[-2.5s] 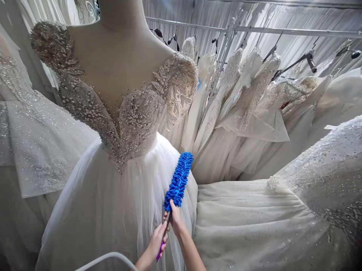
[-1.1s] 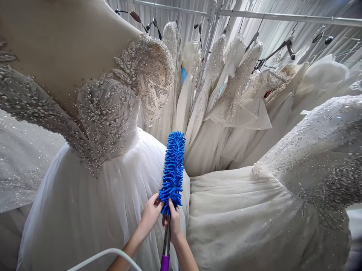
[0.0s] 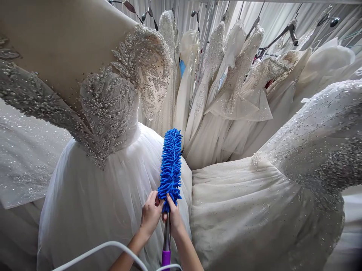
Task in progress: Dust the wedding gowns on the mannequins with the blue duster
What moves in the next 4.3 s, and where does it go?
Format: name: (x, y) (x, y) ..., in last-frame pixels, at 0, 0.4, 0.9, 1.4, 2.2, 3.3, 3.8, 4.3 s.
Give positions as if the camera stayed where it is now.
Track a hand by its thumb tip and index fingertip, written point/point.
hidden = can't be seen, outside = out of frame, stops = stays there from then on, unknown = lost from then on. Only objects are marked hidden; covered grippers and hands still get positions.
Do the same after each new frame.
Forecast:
blue duster with purple handle: (170, 181) (170, 183) (173, 183) (171, 185) (171, 180) (169, 175) (167, 169) (172, 162)
left hand: (164, 196)/(161, 202) (163, 198)/(162, 201) (165, 199)/(164, 203) (163, 200)/(161, 206) (162, 195)/(162, 196) (166, 208)/(172, 219) (171, 205)/(175, 217) unknown
right hand: (167, 193)/(162, 200) (167, 195)/(164, 201) (167, 197)/(164, 204) (165, 198)/(163, 203) (167, 191)/(164, 196) (169, 181)/(167, 186) (167, 183)/(168, 187) (174, 175)/(169, 182)

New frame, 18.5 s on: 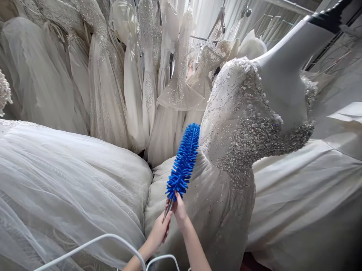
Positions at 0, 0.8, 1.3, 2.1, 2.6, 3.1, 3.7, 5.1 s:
blue duster with purple handle: (180, 173) (185, 170) (175, 180) (168, 182) (159, 189) (173, 184) (178, 177) (166, 173)
left hand: (171, 212)/(171, 219) (174, 206)/(174, 216) (169, 216)/(171, 228) (156, 217)/(161, 225) (149, 215)/(149, 230) (162, 213)/(164, 224) (162, 206)/(165, 212) (151, 209)/(150, 219)
right hand: (175, 189)/(169, 198) (178, 186)/(176, 192) unknown

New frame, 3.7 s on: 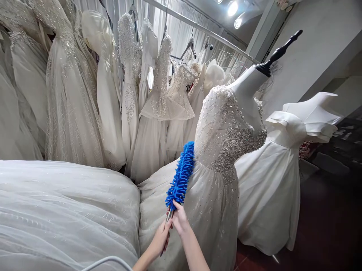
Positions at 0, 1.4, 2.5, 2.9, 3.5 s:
blue duster with purple handle: (179, 186) (167, 186) (167, 207) (187, 199) (180, 232)
left hand: (171, 220)/(172, 226) (161, 227)/(160, 238) unknown
right hand: (172, 199)/(170, 205) (161, 205)/(159, 210) (165, 220)/(164, 228) unknown

